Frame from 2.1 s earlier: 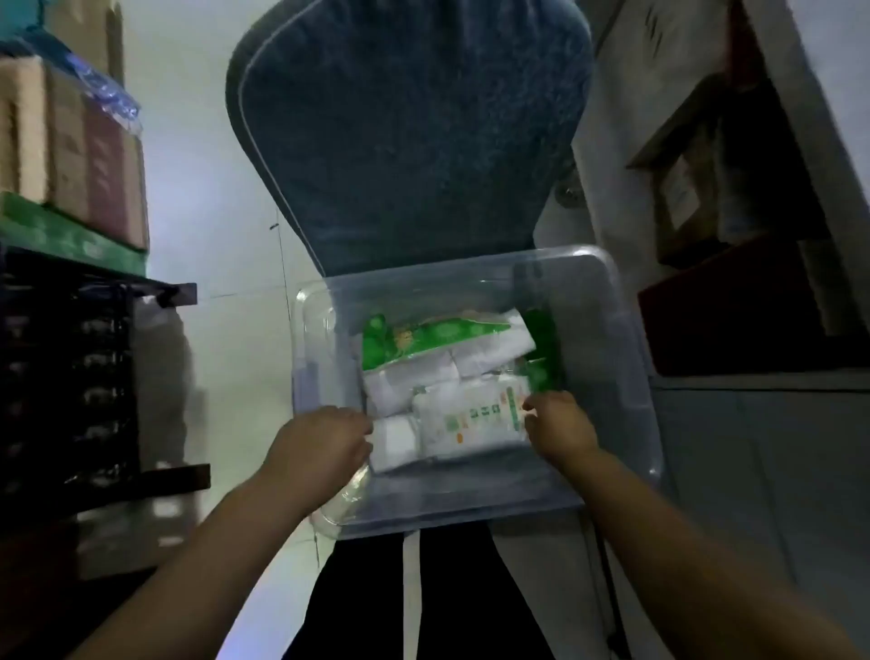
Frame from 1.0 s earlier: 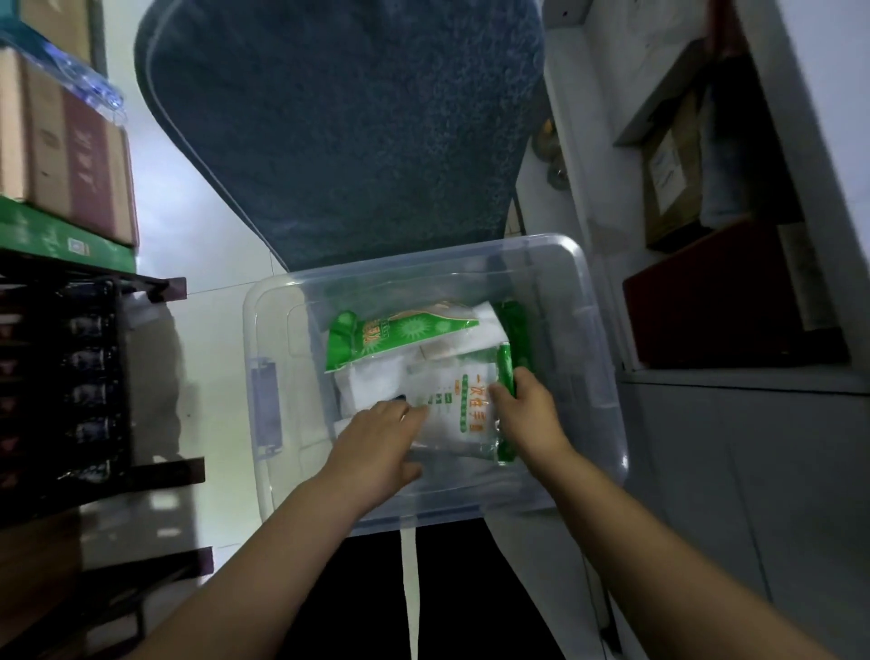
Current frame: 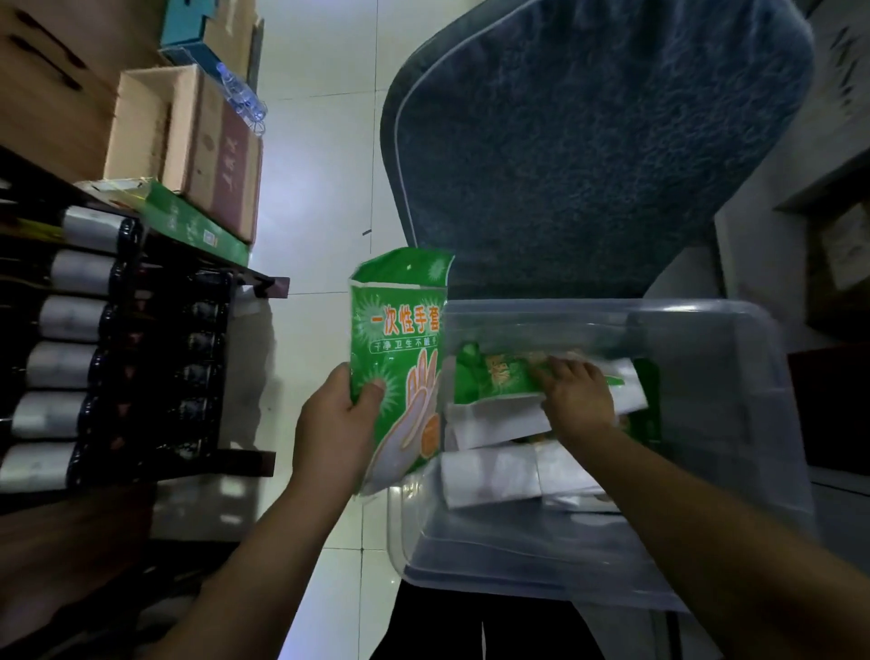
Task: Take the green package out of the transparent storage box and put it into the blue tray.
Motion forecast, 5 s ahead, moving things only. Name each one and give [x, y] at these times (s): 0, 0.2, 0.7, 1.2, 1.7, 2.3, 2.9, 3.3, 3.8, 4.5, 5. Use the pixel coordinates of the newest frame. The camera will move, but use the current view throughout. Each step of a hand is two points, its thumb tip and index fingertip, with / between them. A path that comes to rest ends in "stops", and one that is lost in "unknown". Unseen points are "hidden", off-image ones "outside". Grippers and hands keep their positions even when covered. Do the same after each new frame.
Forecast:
green disposable glove package: [400, 370] [392, 378] [514, 262] outside hidden hidden hidden hidden hidden hidden hidden
green disposable glove package: [514, 376] [531, 368] [515, 403] [714, 382] outside hidden hidden hidden hidden hidden hidden
left hand: [374, 379]/[378, 387] [366, 381]/[372, 396] [480, 359]/[522, 370] [689, 446]/[707, 424] unknown
right hand: [552, 394]/[532, 361] [566, 386]/[552, 373] [535, 400]/[542, 367] outside unknown

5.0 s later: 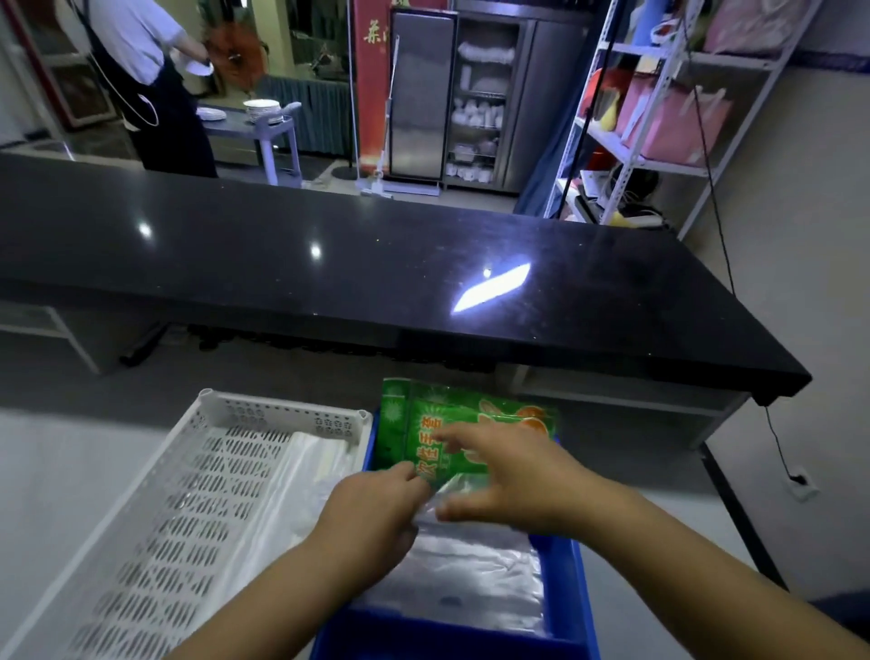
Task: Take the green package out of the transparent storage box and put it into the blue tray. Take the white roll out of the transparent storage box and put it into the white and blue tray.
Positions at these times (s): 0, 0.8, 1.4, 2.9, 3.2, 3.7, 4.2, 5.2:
green disposable glove package: [459, 426] [459, 426] [465, 433] [480, 408] stops
loose clear plastic gloves: [449, 501] [462, 485] [456, 491] [463, 564] [463, 564] hidden hidden hidden
left hand: [395, 557]/[411, 521] [431, 487]/[430, 483] [407, 479]/[414, 476] outside unknown
right hand: [434, 512]/[428, 433] [482, 495]/[469, 458] [503, 498]/[500, 502] outside outside outside outside outside

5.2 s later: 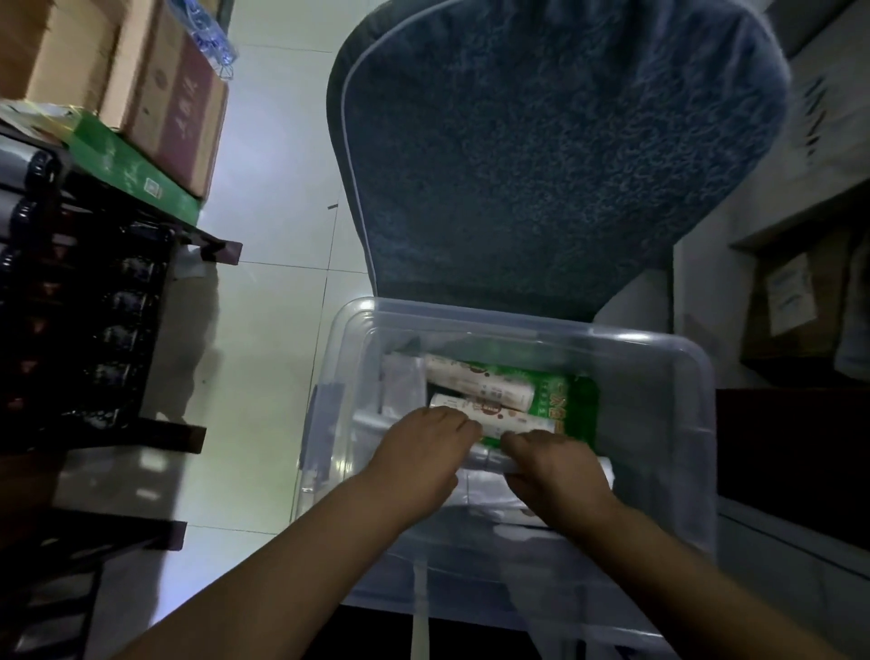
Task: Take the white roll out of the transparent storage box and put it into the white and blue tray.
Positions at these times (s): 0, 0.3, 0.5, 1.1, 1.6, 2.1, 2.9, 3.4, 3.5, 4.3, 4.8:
banded bundle of white plastic bags: [487, 456] [462, 420] [395, 387] [311, 402] [322, 417] [448, 404] hidden outside outside outside outside
banded bundle of white plastic bags: [476, 491] [476, 491] [476, 491] [476, 491] [478, 507] [607, 601] hidden outside outside outside outside
left hand: [448, 465]/[472, 428] [419, 430]/[433, 417] [341, 397]/[360, 386] [266, 427]/[262, 429] [282, 433]/[287, 423] [399, 470]/[395, 466] unknown
right hand: [525, 490]/[516, 465] [508, 450]/[523, 428] [514, 426]/[530, 411] [453, 502]/[465, 454] [479, 521]/[479, 510] outside unknown

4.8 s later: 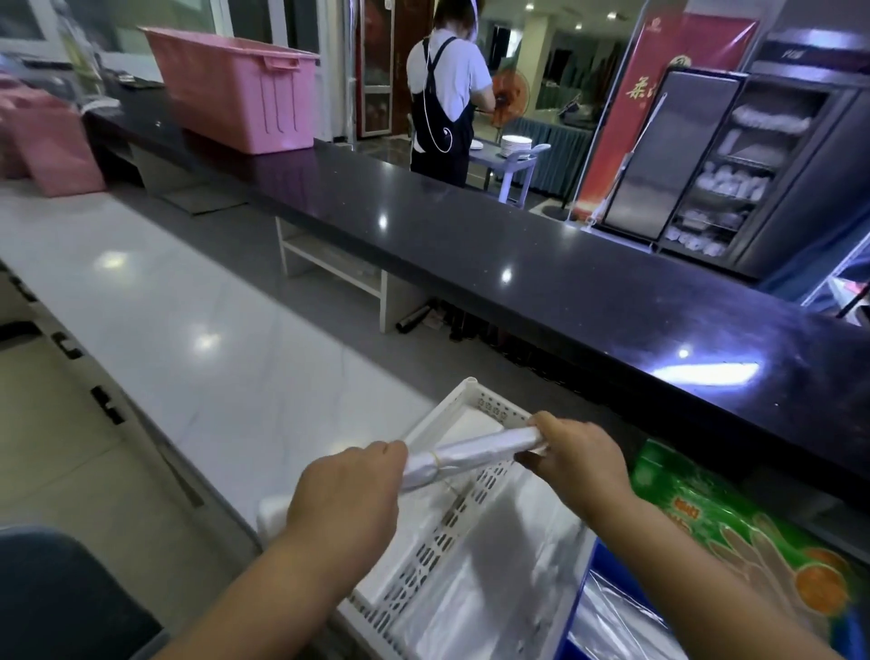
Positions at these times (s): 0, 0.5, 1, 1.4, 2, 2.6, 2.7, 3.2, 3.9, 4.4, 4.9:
banded bundle of white plastic bags: [432, 465] [422, 470] [478, 498] [480, 506] [461, 514] stops
left hand: [381, 490]/[390, 482] [381, 484]/[386, 482] [466, 526]/[449, 517] [461, 541]/[444, 506] [464, 573]/[474, 539] outside outside outside outside outside outside
right hand: [514, 454]/[529, 435] [498, 533]/[478, 515] [563, 562]/[534, 543] [571, 553]/[547, 543] [547, 522]/[524, 504] [470, 487]/[480, 496] [406, 513]/[414, 519] outside outside outside outside

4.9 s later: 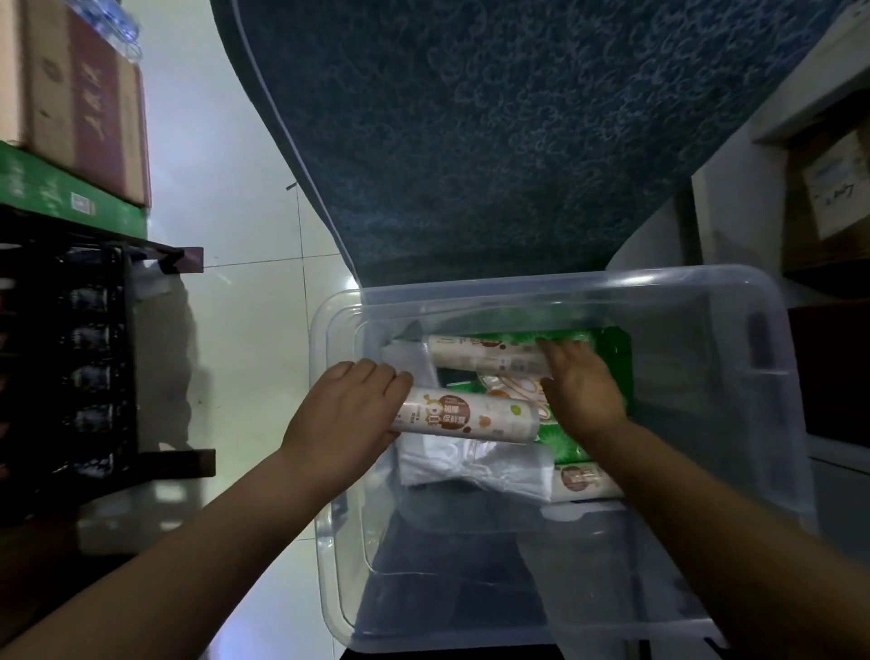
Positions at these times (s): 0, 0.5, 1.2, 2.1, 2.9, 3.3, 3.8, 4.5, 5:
white roll with printed label: [462, 415] [459, 416] [680, 488] hidden hidden hidden hidden hidden hidden
white roll with printed label: [489, 357] [517, 383] hidden hidden hidden hidden hidden hidden hidden
left hand: [385, 459]/[389, 397] [382, 465]/[390, 401] [570, 583]/[623, 474] unknown
right hand: [552, 380]/[543, 342] [548, 427]/[566, 394] outside unknown

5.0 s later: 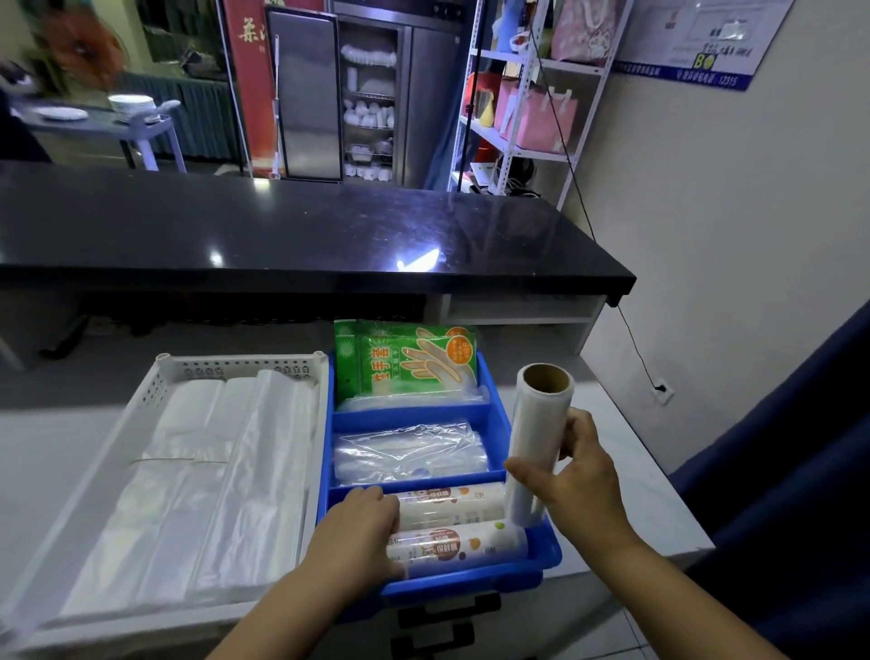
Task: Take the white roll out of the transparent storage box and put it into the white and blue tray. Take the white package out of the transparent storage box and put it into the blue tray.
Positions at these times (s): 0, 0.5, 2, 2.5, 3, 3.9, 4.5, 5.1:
white roll with printed label: [449, 548] [417, 555] hidden hidden hidden hidden hidden hidden
unlabeled roll of cling film: [536, 442] [427, 501] [396, 593] hidden hidden hidden hidden hidden
left hand: [421, 561]/[403, 524] [323, 495]/[326, 494] outside unknown
right hand: [507, 465]/[536, 418] [444, 551]/[428, 480] [255, 584]/[234, 556] outside outside outside outside outside

